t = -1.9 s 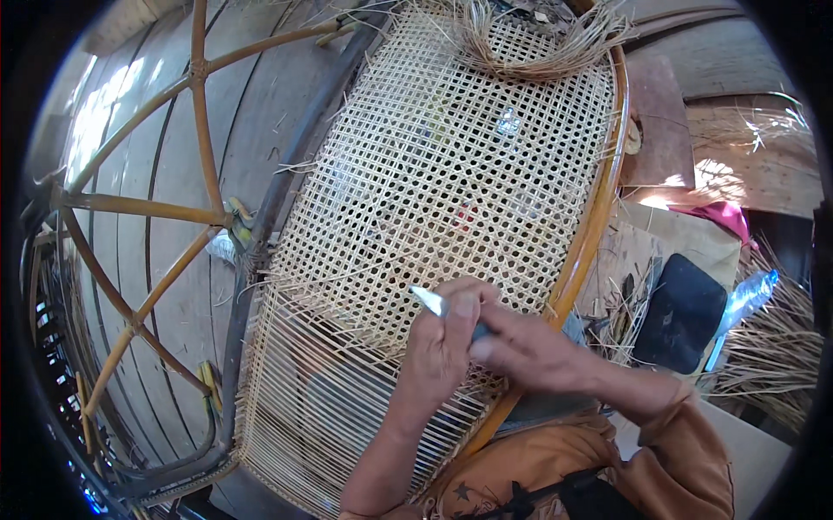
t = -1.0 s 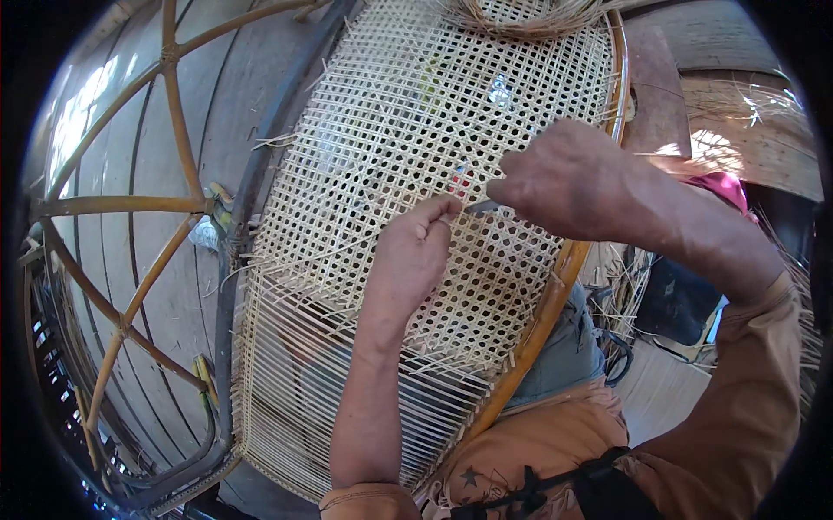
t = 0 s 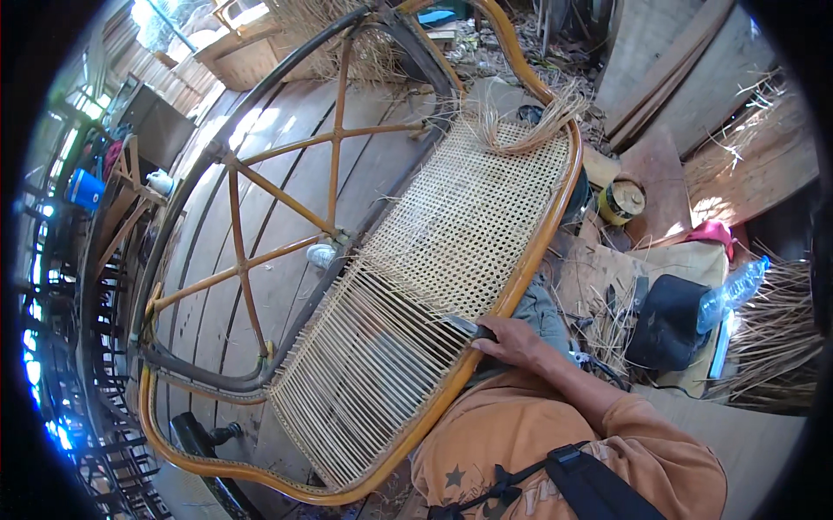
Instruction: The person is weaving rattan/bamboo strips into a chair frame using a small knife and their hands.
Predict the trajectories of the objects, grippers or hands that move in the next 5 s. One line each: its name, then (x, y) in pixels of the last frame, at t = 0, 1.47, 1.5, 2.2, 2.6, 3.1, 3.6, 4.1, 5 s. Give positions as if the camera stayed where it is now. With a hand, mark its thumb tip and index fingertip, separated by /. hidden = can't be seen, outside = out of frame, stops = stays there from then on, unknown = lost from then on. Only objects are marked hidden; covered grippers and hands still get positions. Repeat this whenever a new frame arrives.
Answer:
small knife with dark handle: (471, 329) (449, 381) (447, 382) (413, 379) (382, 331) (344, 289) (353, 295) (384, 260) (392, 237)
thin rattan strip: hidden hidden hidden hidden hidden hidden hidden (426, 230) (453, 243)
left hand: outside (459, 387)/(458, 387) (460, 387)/(459, 386) (404, 365)/(426, 365) (380, 332)/(390, 336) (349, 290)/(353, 296) (355, 299)/(359, 308) (378, 264)/(379, 264) (438, 246)/(433, 248)
right hand: (475, 346)/(478, 328) (493, 281)/(491, 252) (494, 280)/(491, 252) (450, 256)/(444, 251) (416, 253)/(413, 253) (413, 251)/(412, 250) (387, 247)/(388, 247) (428, 230)/(437, 236) (462, 249)/(470, 252)

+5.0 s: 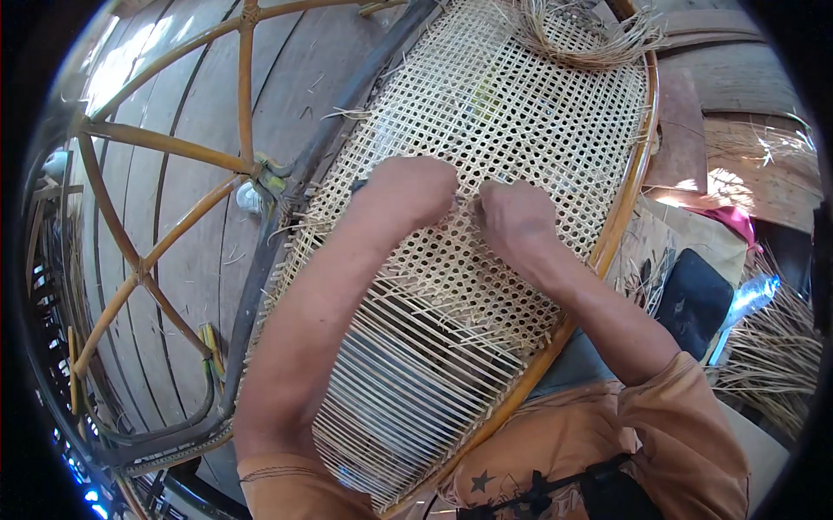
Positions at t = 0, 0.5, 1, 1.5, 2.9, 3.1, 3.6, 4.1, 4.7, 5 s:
small knife with dark handle: (361, 187) (304, 206) (355, 182) (347, 198) (355, 179) (336, 196) (334, 206) (289, 231) (401, 192) (404, 193)
thin rattan strip: (469, 198) (441, 202) (465, 213) (455, 204) (460, 206) (445, 203) (445, 203) (424, 205) (445, 208) (450, 207)
left hand: (446, 204)/(433, 203) (420, 198)/(391, 205) (427, 199)/(423, 197) (432, 205)/(419, 204) (414, 208)/(412, 202) (410, 210)/(410, 206) (419, 210)/(407, 206) (388, 205)/(362, 205) (405, 213)/(385, 213) (414, 212)/(392, 221)
right hand: (484, 208)/(494, 211) (454, 203)/(462, 214) (470, 217)/(479, 214) (472, 207)/(480, 205) (462, 211)/(471, 213) (464, 203)/(474, 205) (460, 202)/(476, 204) (458, 195)/(464, 188) (484, 202)/(495, 198) (482, 197)/(500, 196)

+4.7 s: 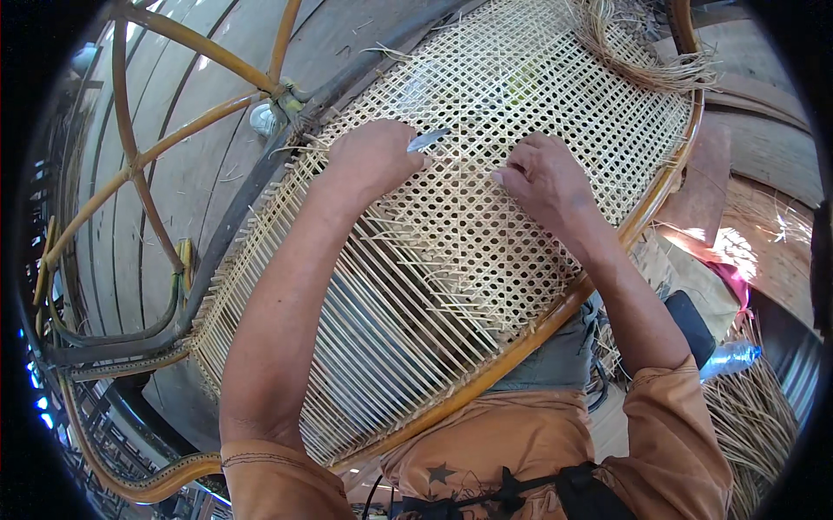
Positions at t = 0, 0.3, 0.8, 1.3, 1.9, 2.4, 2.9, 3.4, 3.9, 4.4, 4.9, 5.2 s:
small knife with dark handle: (422, 140) (424, 142) (430, 135) (444, 133) (366, 145) (404, 137) (342, 133) (337, 139) (244, 143) (335, 123) (322, 129) (296, 118)
thin rattan strip: (462, 168) (468, 168) (468, 165) (478, 168) (431, 166) (429, 160) (456, 168) (450, 164) (392, 152) (440, 163) (422, 162) (419, 158)
left hand: (420, 161)/(399, 158) (429, 163)/(404, 167) (433, 161)/(408, 168) (433, 164)/(414, 169) (356, 163)/(337, 166) (399, 157)/(367, 163) (407, 156)/(402, 153) (412, 162)/(413, 158) (368, 146)/(330, 145) (399, 155)/(395, 150) (396, 165)/(399, 164) (385, 145)/(372, 134)
right hand: (503, 172)/(515, 172) (503, 167)/(520, 173) (509, 166)/(523, 170) (516, 171)/(529, 173) (498, 158)/(504, 155) (440, 160)/(450, 168) (468, 174)/(482, 184) (461, 172)/(477, 180) (403, 148)/(409, 159) (440, 169)/(452, 161) (434, 166)/(441, 157) (440, 170)/(440, 166)

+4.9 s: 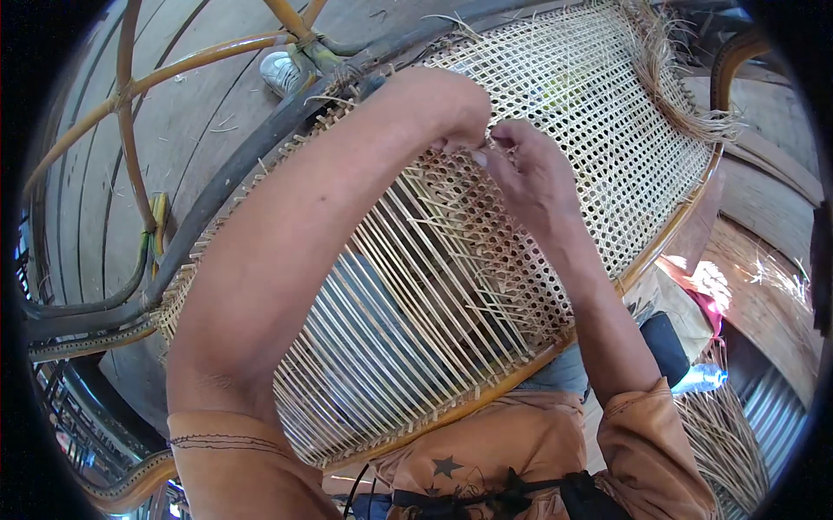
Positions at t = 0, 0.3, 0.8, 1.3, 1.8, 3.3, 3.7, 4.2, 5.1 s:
small knife with dark handle: (371, 86) (345, 65) (448, 99) (473, 136) (457, 128) (396, 75) (356, 99) (454, 141) (301, 105)
thin rattan strip: (478, 148) (475, 143) (480, 142) (501, 155) (484, 151) (488, 152) (473, 151) (467, 155) (448, 129)
left hand: (450, 145)/(448, 144) (444, 121)/(426, 105) (441, 114)/(415, 97) (450, 136)/(446, 125) (448, 149)/(421, 140) (448, 133)/(446, 125) (438, 136)/(429, 136) (427, 141)/(426, 134) (404, 119)/(385, 109)
right hand: (490, 156)/(499, 148) (493, 161)/(494, 157) (513, 163)/(513, 163) (512, 158)/(513, 156) (507, 161)/(509, 153) (488, 174)/(496, 172) (482, 168)/(483, 173) (488, 163)/(486, 160) (489, 144)/(481, 136)

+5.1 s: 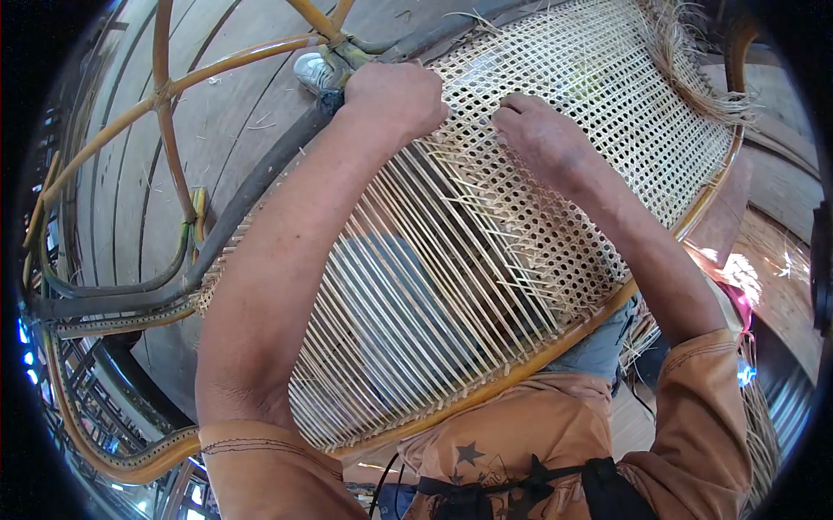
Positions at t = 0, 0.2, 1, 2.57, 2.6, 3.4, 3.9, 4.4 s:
small knife with dark handle: (332, 100) (331, 100) (289, 112) (349, 70) (342, 71) (295, 89) (369, 64) (382, 61)
thin rattan strip: (471, 117) (468, 120) (434, 110) (470, 120) (467, 119) (436, 115) (477, 125) (469, 124)
left hand: (429, 109)/(411, 101) (437, 110)/(405, 104) (419, 102)/(382, 98) (430, 105)/(421, 90) (426, 106)/(415, 91) (411, 99)/(382, 92) (433, 102)/(437, 97) (447, 118)/(450, 104)
right hand: (510, 130)/(502, 123) (507, 127)/(504, 125) (445, 112)/(443, 111) (493, 130)/(494, 128) (495, 130)/(495, 127) (447, 119)/(448, 121) (486, 133)/(492, 138) (479, 136)/(485, 137)

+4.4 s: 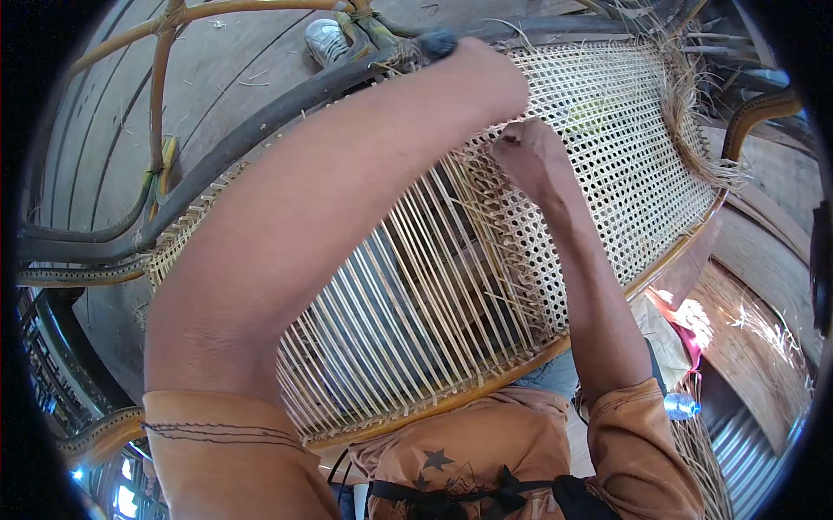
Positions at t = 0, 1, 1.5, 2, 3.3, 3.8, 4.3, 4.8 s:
small knife with dark handle: (436, 45) (361, 31) (435, 31) (457, 37) (447, 94) (448, 103) (419, 63) (427, 83)
thin rattan strip: (497, 133) (476, 106) (497, 125) (495, 126) (443, 122) (435, 117) (410, 84) (417, 107)
left hand: (482, 120)/(485, 108) (455, 93)/(442, 73) (472, 98)/(476, 94) (467, 104)/(480, 101) (435, 111)/(428, 95) (434, 104)/(431, 98) (418, 75)/(412, 67) (429, 99)/(389, 95)
right hand: (502, 146)/(505, 149) (480, 111)/(476, 120) (493, 136)/(496, 141) (488, 134)/(498, 136) (634, 253)/(638, 251) stops

